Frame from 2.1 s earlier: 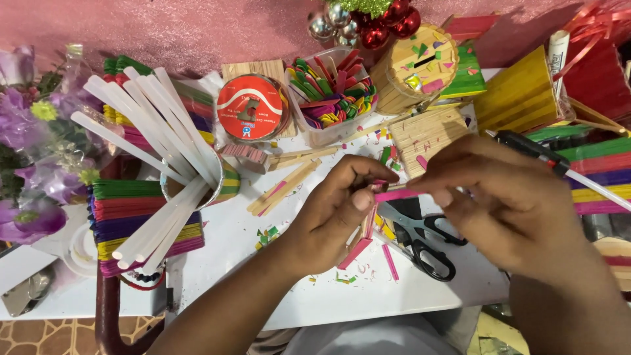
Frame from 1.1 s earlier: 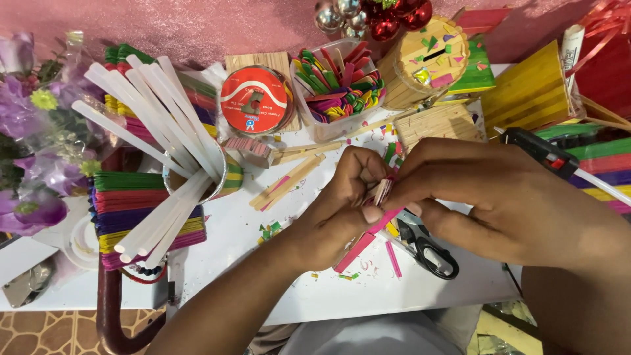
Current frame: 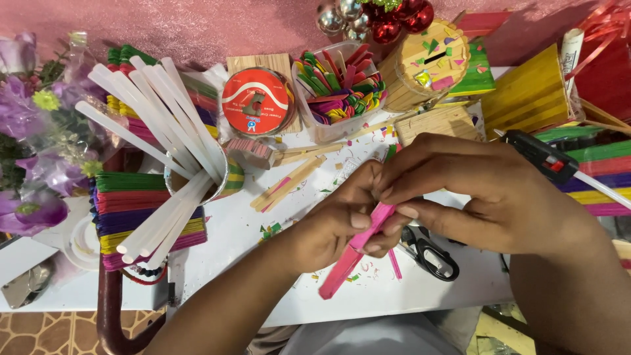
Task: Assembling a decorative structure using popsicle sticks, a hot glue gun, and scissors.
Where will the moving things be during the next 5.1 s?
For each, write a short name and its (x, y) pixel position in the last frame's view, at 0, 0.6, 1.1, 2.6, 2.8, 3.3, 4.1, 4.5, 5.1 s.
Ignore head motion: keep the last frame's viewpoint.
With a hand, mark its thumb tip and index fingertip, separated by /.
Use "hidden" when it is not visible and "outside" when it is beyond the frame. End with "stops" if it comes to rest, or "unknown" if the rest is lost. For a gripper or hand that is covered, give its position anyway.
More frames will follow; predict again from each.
pink and wood popsicle stick frame: (353, 250) (347, 257) (383, 210) (403, 206) (405, 207) (405, 207) (391, 182) (362, 177) (362, 177)
short pink stick piece: (373, 225) (363, 223) (407, 202) (425, 205) (428, 207) (427, 207) (420, 192) (369, 188) (380, 167)
black-handled scissors: (424, 248) (424, 248) (424, 248) (424, 248) (424, 248) (424, 248) (424, 248) (424, 248) (458, 242)
left hand: (370, 226)/(385, 201) (359, 216)/(412, 205) (392, 237)/(404, 193) (404, 215)/(417, 190) (401, 213)/(418, 190) (400, 215)/(419, 192) (414, 219)/(412, 176) (373, 186)/(364, 190) (376, 174)/(376, 176)
right hand: (404, 213)/(382, 205) (406, 207)/(384, 196) (446, 207)/(440, 190) (460, 224)/(449, 214) (464, 224)/(452, 212) (463, 221)/(453, 210) (438, 205)/(441, 194) (453, 237)/(445, 222) (476, 280)/(459, 235)

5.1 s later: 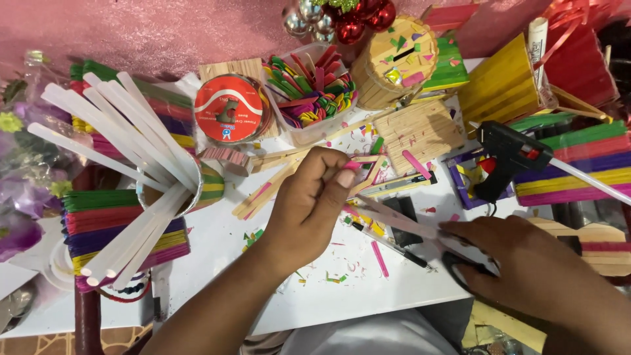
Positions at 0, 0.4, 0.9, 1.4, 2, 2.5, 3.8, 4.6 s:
pink and wood popsicle stick frame: (357, 174) (357, 174) (357, 174) (357, 174) (357, 174) (357, 174) (357, 190) (377, 210)
short pink stick piece: (352, 167) (372, 190) (387, 209) (380, 217) (393, 211) (373, 190) (398, 190) (403, 213)
black-handled scissors: (434, 237) (476, 236) (410, 229) (413, 228) (422, 235) (437, 202) (426, 219) (426, 219)
left hand: (347, 174)/(349, 177) (365, 198)/(374, 193) (377, 218)/(382, 207) (389, 220)/(396, 217) (391, 216)/(390, 217) (371, 189)/(369, 180) (349, 205)/(363, 183) (377, 221)/(388, 200)
right hand: (462, 271)/(442, 228) (469, 268)/(471, 227) (411, 274)/(420, 222) (409, 280)/(417, 228) (413, 274)/(424, 225) (445, 237)/(458, 204) (421, 200)/(413, 188) (440, 230)/(431, 217)

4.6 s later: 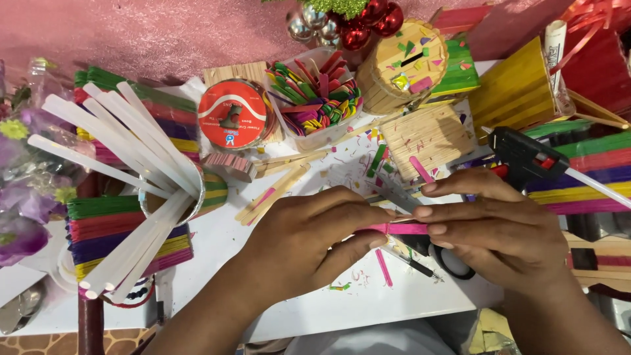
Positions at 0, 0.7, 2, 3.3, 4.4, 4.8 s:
pink and wood popsicle stick frame: (380, 227) (399, 230) (399, 243) (405, 251) (392, 242) (374, 213)
short pink stick piece: (407, 229) (417, 242) (421, 225) (415, 235) (412, 244) (427, 234)
left hand: (380, 238)/(391, 216) (405, 249)/(406, 235) (395, 233)/(399, 220) (402, 242)/(414, 223) (402, 246)/(402, 238) (400, 239)/(392, 240)
right hand: (446, 247)/(436, 233) (448, 253)/(438, 243) (459, 236)/(457, 221) (453, 253)/(442, 235) (419, 254)/(429, 248) (459, 232)/(457, 212)

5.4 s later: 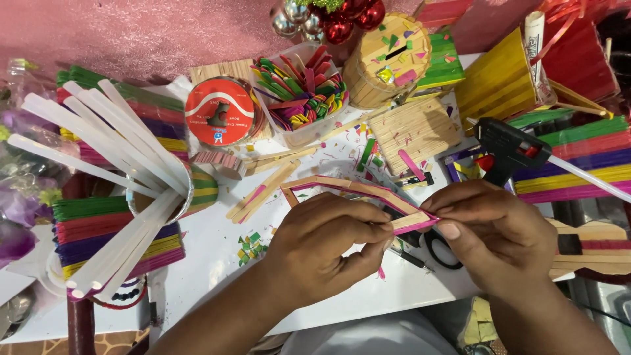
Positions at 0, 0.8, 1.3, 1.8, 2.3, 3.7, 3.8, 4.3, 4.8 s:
pink and wood popsicle stick frame: (360, 202) (362, 204) (351, 207) (344, 210) (356, 207) (373, 195) (375, 196) (375, 197) (384, 201)
short pink stick piece: (414, 227) (415, 230) (421, 254) (412, 246) (403, 238) (352, 211) (353, 213) (353, 202) (366, 212)
black hot glue gun: (510, 149) (510, 149) (510, 149) (510, 149) (510, 149) (510, 149) (510, 149) (532, 151) (511, 223)
left hand: (389, 234)/(381, 235) (391, 236)/(381, 237) (394, 261)/(390, 263) (395, 266)/(390, 265) (392, 240)/(381, 234) (369, 221)/(370, 196) (373, 223)/(371, 199) (368, 207)/(366, 192) (377, 219)/(375, 202)
right hand: (445, 227)/(448, 216) (445, 230)/(447, 218) (444, 254)/(444, 238) (443, 260)/(443, 245) (423, 245)/(421, 237) (493, 206)/(514, 183) (493, 197)/(522, 174) (510, 186)/(517, 178) (493, 247)/(477, 218)

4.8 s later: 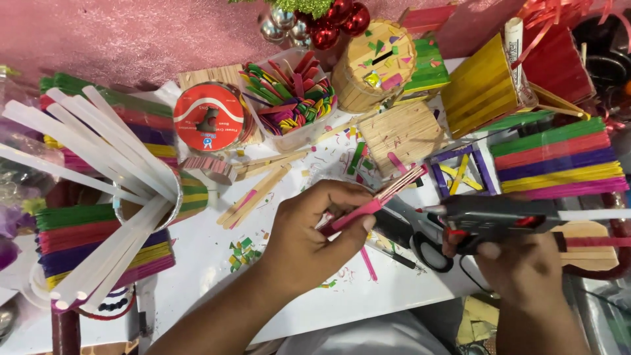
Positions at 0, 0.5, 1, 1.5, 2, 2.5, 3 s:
short pink stick piece: (357, 214) (362, 221) (361, 222) (362, 224) stops
black hot glue gun: (493, 219) (450, 220) (450, 227) (447, 244) (438, 239) (449, 242) (452, 240)
left hand: (369, 220)/(366, 204) (374, 224)/(372, 208) (373, 225)/(374, 212) (374, 225)/(371, 215) stops
right hand: (482, 246)/(466, 218) (455, 244)/(448, 229) (450, 247)/(448, 230) (436, 262)/(444, 226) (443, 258)/(435, 248) (441, 259)/(441, 254) (446, 257)/(444, 253)

